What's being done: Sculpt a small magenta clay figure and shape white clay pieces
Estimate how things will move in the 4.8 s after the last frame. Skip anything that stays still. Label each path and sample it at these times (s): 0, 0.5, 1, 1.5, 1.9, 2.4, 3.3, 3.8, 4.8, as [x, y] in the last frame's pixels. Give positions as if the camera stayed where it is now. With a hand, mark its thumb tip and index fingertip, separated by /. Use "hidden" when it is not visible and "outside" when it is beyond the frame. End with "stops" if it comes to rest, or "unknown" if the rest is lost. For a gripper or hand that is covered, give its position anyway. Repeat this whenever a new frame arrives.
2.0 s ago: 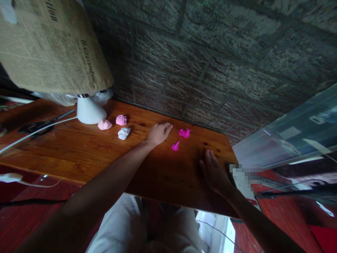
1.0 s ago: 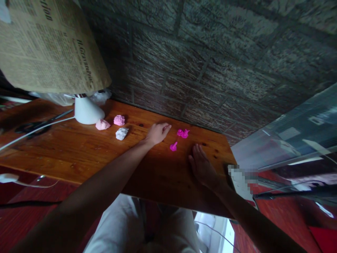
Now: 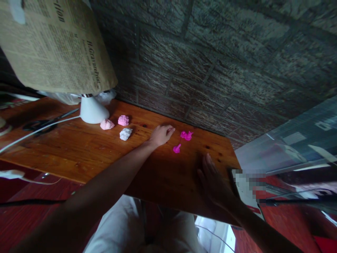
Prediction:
right hand: [198, 169]/[200, 155] [202, 160]/[204, 149] [198, 164]/[197, 152] [195, 175]/[194, 158] [200, 170]/[200, 155] [209, 159]/[206, 146] [201, 157]/[204, 144] [195, 159]/[196, 143] [213, 170]/[210, 158]

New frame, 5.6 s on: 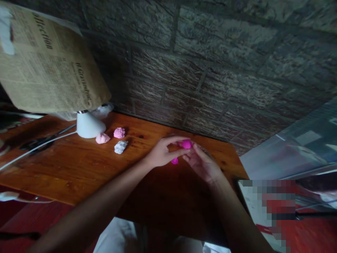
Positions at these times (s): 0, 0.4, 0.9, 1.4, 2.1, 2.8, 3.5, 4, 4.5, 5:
magenta clay stem with flat base: [175, 161] [175, 161] [175, 161] [175, 161] [176, 159] [175, 155] stops
left hand: [188, 152]/[191, 142] [189, 153]/[192, 142] [188, 145]/[187, 140] [185, 141]/[181, 151] [179, 162]/[179, 158] [184, 155]/[183, 152] [184, 151]/[184, 151] [185, 151]/[184, 149] stops
right hand: [192, 144]/[187, 143] [193, 147]/[190, 143] [195, 144]/[191, 143] [188, 152]/[183, 143] [190, 149]/[187, 142] [192, 145]/[188, 140] [191, 144]/[187, 142] stops

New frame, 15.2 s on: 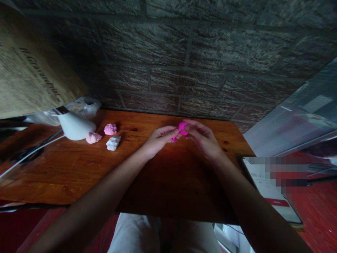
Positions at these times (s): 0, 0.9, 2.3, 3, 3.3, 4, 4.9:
magenta clay ball: [183, 126] [181, 130] [201, 121] [196, 126] [196, 126] [197, 120] [177, 129]
magenta clay stem with flat base: [174, 139] [174, 142] [197, 131] [192, 133] [192, 134] [193, 133] [181, 144]
right hand: [185, 128]/[182, 123] [185, 128]/[182, 124] [199, 125]/[200, 119] [194, 129]/[195, 122] [192, 133]/[192, 123] [192, 132]/[190, 129] [177, 139]/[174, 135]

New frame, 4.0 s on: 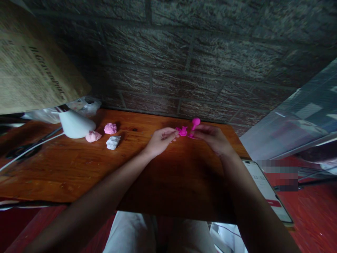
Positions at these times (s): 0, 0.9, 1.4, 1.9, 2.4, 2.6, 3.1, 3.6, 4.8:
magenta clay ball: [196, 122] [177, 129] [177, 129] [176, 128] [176, 128] [178, 127] [194, 125] stops
magenta clay stem with flat base: [192, 134] [181, 143] [181, 143] [178, 141] [178, 141] [181, 140] [190, 133] stops
left hand: [180, 133]/[179, 134] [180, 131]/[178, 126] [180, 133]/[179, 128] [179, 132]/[177, 126] [179, 137]/[177, 124] [181, 138]/[178, 125] [177, 134]/[174, 124] [177, 133]/[174, 125] [174, 131]/[171, 130]
right hand: [190, 133]/[189, 130] [176, 139]/[173, 135] [176, 138]/[173, 137] [175, 143]/[172, 141] [177, 142]/[175, 136] [180, 139]/[178, 135] [189, 133]/[190, 131] [189, 134]/[189, 132] unknown

